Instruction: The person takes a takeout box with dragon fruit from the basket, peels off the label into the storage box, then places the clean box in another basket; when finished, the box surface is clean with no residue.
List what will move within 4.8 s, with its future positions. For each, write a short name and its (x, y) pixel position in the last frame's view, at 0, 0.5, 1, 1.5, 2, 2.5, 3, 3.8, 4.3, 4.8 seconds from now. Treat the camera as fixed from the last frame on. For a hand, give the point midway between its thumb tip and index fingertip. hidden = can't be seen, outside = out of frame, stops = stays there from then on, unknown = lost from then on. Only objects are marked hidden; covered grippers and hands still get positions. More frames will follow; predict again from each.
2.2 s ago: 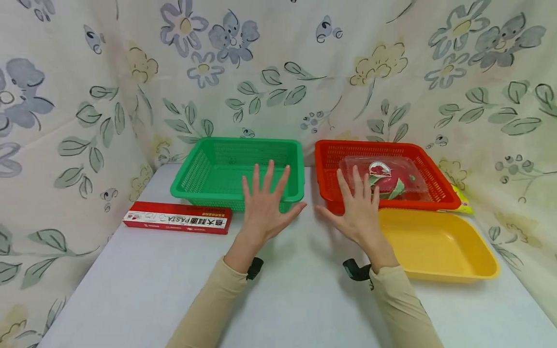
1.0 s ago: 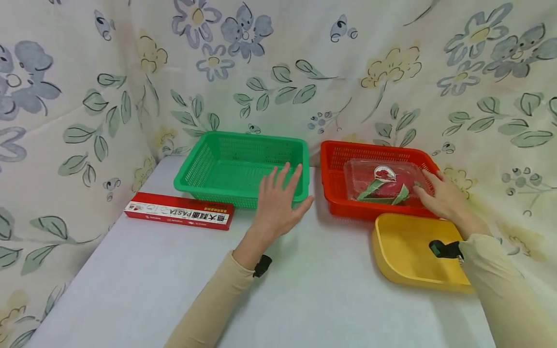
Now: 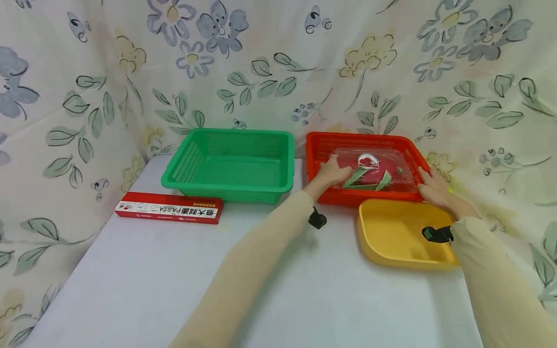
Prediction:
clear plastic takeout box with dragon fruit: (373, 170) (378, 171) (371, 166) (365, 157) (338, 193) (304, 237) (297, 244) (297, 240) (289, 244) (288, 244)
red and white fruit label sticker: (368, 160) (374, 158) (369, 154) (358, 138) (331, 177) (299, 219) (295, 232) (290, 226) stops
left hand: (342, 160) (351, 156) (347, 145) (325, 132) (288, 178) (251, 221) (253, 236) (251, 237) (253, 242) (269, 232)
right hand: (421, 175) (422, 175) (426, 175) (424, 173) (426, 174) (425, 174) (423, 173) (367, 172) (294, 222) (299, 227)

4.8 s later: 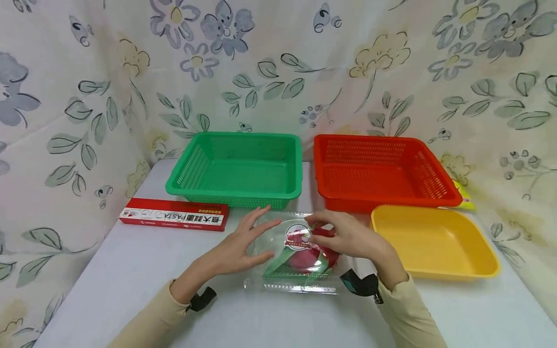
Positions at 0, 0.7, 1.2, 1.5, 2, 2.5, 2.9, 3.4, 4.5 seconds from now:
right hand: (308, 235) (303, 235) (303, 237) (304, 237) (304, 236) (302, 244) (300, 241) (299, 239) (294, 246)

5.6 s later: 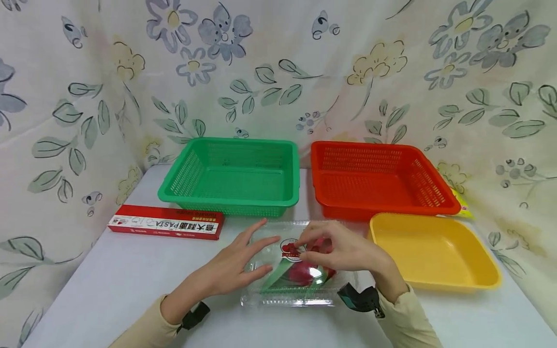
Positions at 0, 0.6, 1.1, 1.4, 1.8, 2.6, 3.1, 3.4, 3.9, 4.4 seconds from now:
red and white fruit label sticker: (292, 250) (286, 249) (290, 251) (293, 252) (298, 255) (302, 257) (303, 258) (302, 258) (292, 254) (292, 256)
right hand: (298, 258) (293, 253) (297, 253) (302, 256) (306, 257) (307, 256) (310, 258) (309, 256) (299, 252) (296, 249)

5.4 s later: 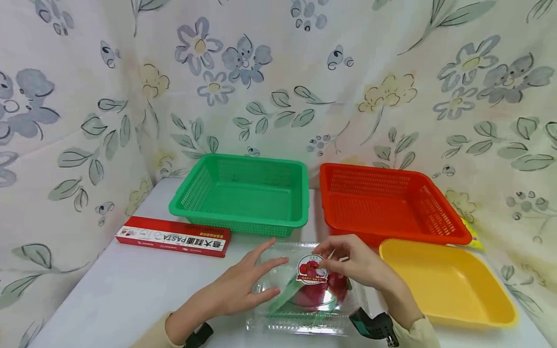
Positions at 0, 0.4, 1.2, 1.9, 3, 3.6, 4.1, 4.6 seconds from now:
red and white fruit label sticker: (312, 270) (316, 266) (318, 259) (321, 251) (362, 250) (392, 258) (405, 266) (402, 270)
right hand: (317, 263) (322, 260) (326, 255) (328, 247) (373, 246) (405, 253) (417, 263) (415, 268)

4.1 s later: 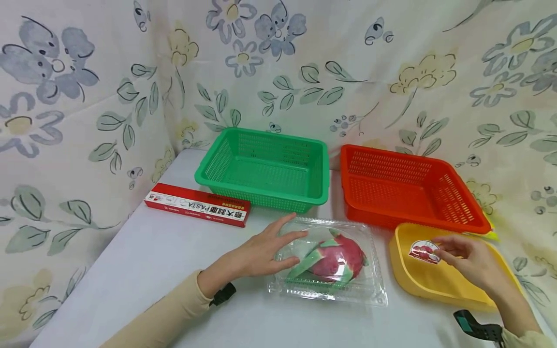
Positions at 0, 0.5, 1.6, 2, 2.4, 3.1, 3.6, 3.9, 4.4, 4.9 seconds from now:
red and white fruit label sticker: (425, 251) (421, 255) (414, 259) stops
right hand: (436, 250) (433, 254) (429, 255) (428, 244) (402, 236) (369, 235) stops

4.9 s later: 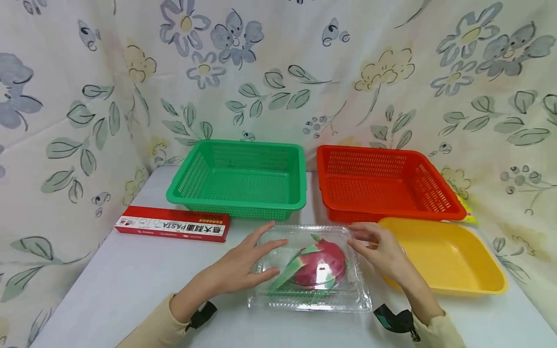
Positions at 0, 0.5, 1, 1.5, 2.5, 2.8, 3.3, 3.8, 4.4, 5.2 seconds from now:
clear plastic takeout box with dragon fruit: (310, 267) (310, 267) (310, 267) (310, 267) (308, 268) (308, 269) (307, 273) (306, 265) (311, 235) (309, 206)
left hand: (283, 258) (283, 259) (284, 259) (283, 259) (189, 188) (189, 190) (188, 190) (188, 191) stops
right hand: (349, 237) (349, 237) (393, 200) (353, 243) (351, 256) (353, 257) (352, 254) (359, 247) (369, 223) (366, 197)

